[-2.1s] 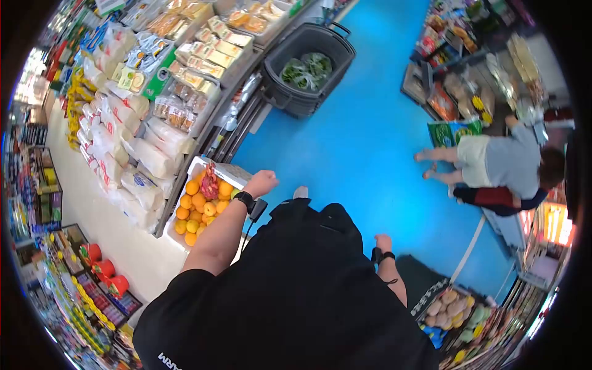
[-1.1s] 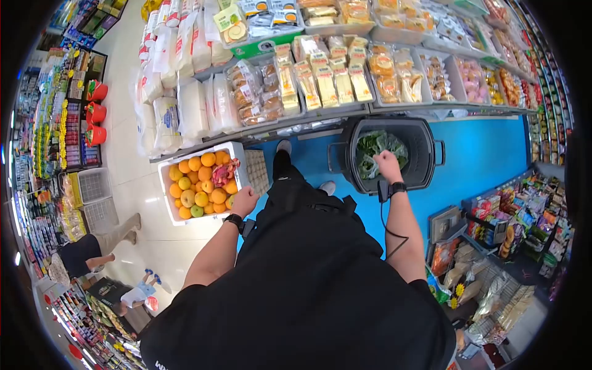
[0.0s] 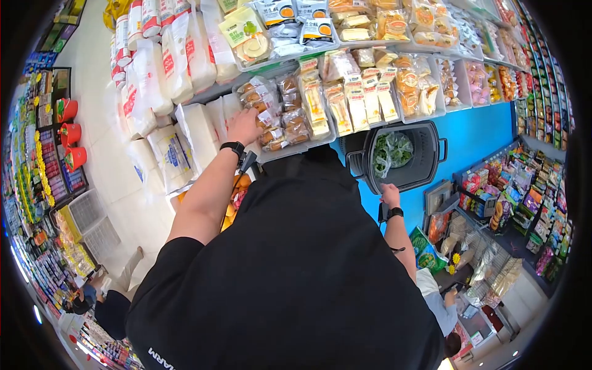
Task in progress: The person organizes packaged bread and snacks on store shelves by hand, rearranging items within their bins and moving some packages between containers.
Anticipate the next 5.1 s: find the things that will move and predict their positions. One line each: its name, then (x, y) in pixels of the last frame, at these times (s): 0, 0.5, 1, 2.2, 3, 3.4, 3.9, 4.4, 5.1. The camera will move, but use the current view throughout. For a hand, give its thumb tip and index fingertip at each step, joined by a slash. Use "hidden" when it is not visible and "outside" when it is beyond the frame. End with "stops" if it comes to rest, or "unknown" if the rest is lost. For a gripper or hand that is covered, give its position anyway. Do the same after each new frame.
left hand: (258, 130)/(256, 116) (261, 130)/(259, 118) (264, 120)/(258, 102) (262, 106)/(249, 89) (262, 102)/(252, 81) (273, 104)/(271, 80) (270, 104)/(266, 83) (264, 92)/(264, 82) (257, 127)/(257, 110)
right hand: (380, 182)/(382, 189) (376, 148)/(380, 156) (374, 165)/(378, 172) (373, 168)/(377, 175) stops

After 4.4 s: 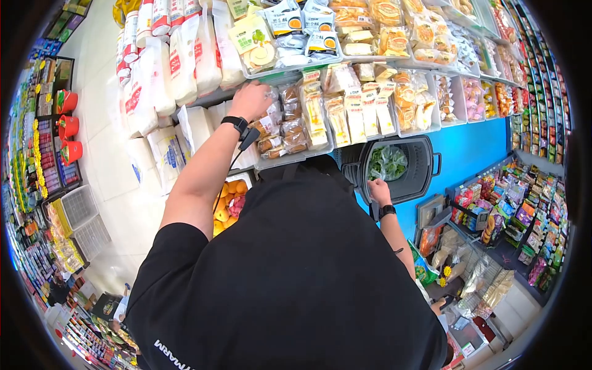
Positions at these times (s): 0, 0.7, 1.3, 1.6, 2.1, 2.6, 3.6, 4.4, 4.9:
left hand: (268, 100)/(267, 90) (258, 134)/(259, 117) (263, 126)/(266, 119) (267, 124)/(266, 122) (263, 128)/(264, 123) (262, 129)/(260, 125) (272, 145)/(275, 137) (300, 163)/(290, 153) (324, 173)/(317, 155)
right hand: (368, 181)/(371, 187) (366, 180)/(371, 187) (363, 179)/(367, 186) (361, 178)/(366, 185) (362, 179)/(366, 185) (360, 179)/(365, 186) (367, 194)/(372, 201) (378, 238)/(379, 243) (378, 252)/(378, 256)

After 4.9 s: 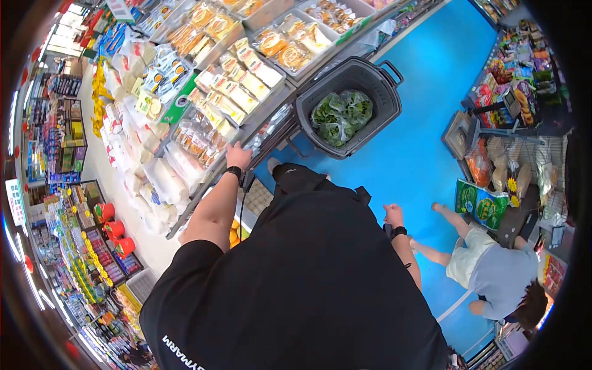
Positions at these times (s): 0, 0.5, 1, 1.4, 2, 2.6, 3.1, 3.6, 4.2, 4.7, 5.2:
small clear packet of brown pastry: hidden hidden (325, 13) (325, 13) (325, 13) (325, 13) (315, 20) (319, 14) (324, 9) (328, 13) (323, 16)
left hand: (249, 152)/(239, 142) (293, 156)/(289, 152) (314, 139)/(309, 140) (423, 96)/(418, 94) (390, 76)/(385, 79) (348, 22)/(339, 25) (327, 20)/(321, 32) (327, 13)/(318, 21) (322, 11)/(317, 10) (332, 15)/(322, 12) (330, 16)/(319, 19)
right hand: (383, 203)/(387, 208) (393, 205)/(394, 211) (425, 180)/(423, 186) (464, 185)/(462, 186) (474, 129)/(475, 130) (442, 36)/(442, 38) (438, 23)/(439, 25) (434, 25)/(435, 28) stops

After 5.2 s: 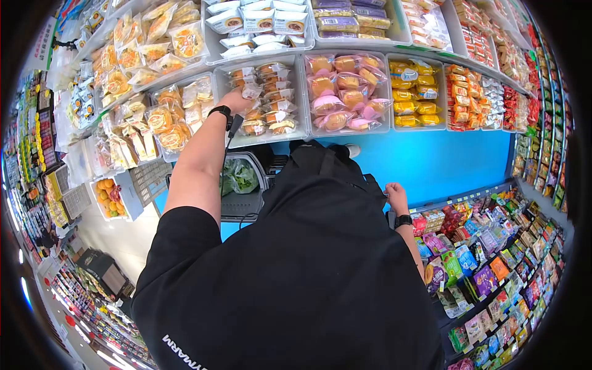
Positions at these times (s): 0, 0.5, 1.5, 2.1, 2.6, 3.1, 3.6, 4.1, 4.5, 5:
left hand: (252, 102)/(245, 90) (247, 100)/(245, 85) (243, 101)/(241, 91) (254, 109)/(250, 95) (254, 113)/(250, 94) (243, 94)/(242, 90) (258, 110)/(255, 107) (251, 109)/(253, 103) (254, 109)/(254, 103) (297, 134)/(291, 130)
right hand: (386, 185)/(385, 186) (388, 186)/(387, 188) (388, 189)/(387, 190) (386, 181)/(384, 183) (385, 186)/(383, 187) (388, 192)/(386, 193) (385, 183)/(384, 184) (387, 186)/(385, 187) (382, 185)/(381, 186) (391, 169)/(390, 169)

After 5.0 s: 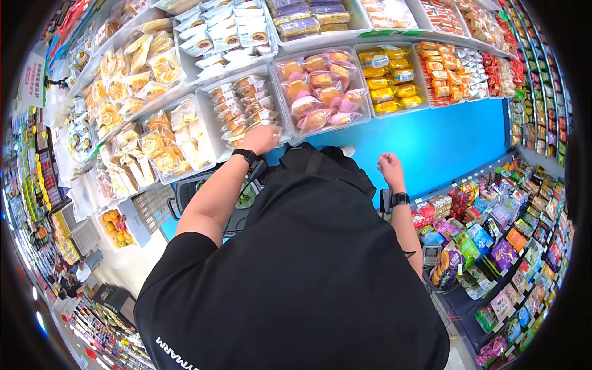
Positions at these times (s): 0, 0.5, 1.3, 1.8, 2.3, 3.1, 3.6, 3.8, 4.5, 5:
pink-wrapped round cake: (352, 100) (352, 100) hidden hidden (351, 98) (340, 101) (334, 94) (328, 92) stops
pink-wrapped round cake: (343, 117) (343, 117) hidden hidden hidden hidden hidden hidden (347, 98) (352, 92)
left hand: (280, 138)/(274, 136) (307, 108)/(310, 94) (321, 113)/(321, 102) (315, 126)/(319, 112) (322, 128)/(319, 114) (319, 125)/(319, 113) (314, 130)/(312, 115) (312, 129)/(311, 114) (332, 116)/(333, 102) (326, 119)/(325, 120)
right hand: (379, 157)/(379, 157) (370, 136)/(370, 135) (353, 105)/(354, 88) (354, 99)/(351, 95) (348, 119)/(343, 116) (344, 88)/(341, 97) (341, 90)/(338, 89) (340, 111)/(336, 109) (352, 94)/(349, 84) (364, 99)/(358, 87)

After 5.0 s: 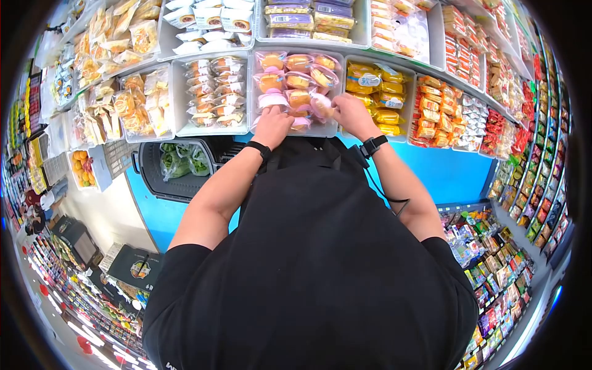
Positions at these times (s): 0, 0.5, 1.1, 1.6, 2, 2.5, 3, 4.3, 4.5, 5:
pink-wrapped round cake: (321, 106) (310, 122) (325, 109) (321, 117) (315, 119) stops
pink-wrapped round cake: (323, 77) (323, 77) (323, 77) (323, 77) (323, 77) (320, 76) (321, 93) (325, 102) (325, 102) (324, 93)
left hand: (288, 124)/(287, 124) (282, 124)/(282, 125) (282, 122)/(283, 123) (281, 124)/(283, 124) (282, 119)/(282, 120) (298, 102)/(297, 97) (293, 111)/(298, 98) (298, 86)/(299, 84) (292, 83)/(292, 83) (300, 89)/(303, 84)
right hand: (332, 117)/(331, 102) (317, 138)/(309, 110) (326, 99)/(323, 112) (322, 117)/(315, 111) (311, 123)/(307, 114) (318, 80)/(323, 66) (329, 102)/(328, 86) (327, 71)/(327, 64) (324, 73)/(323, 66) (317, 85)/(328, 78)

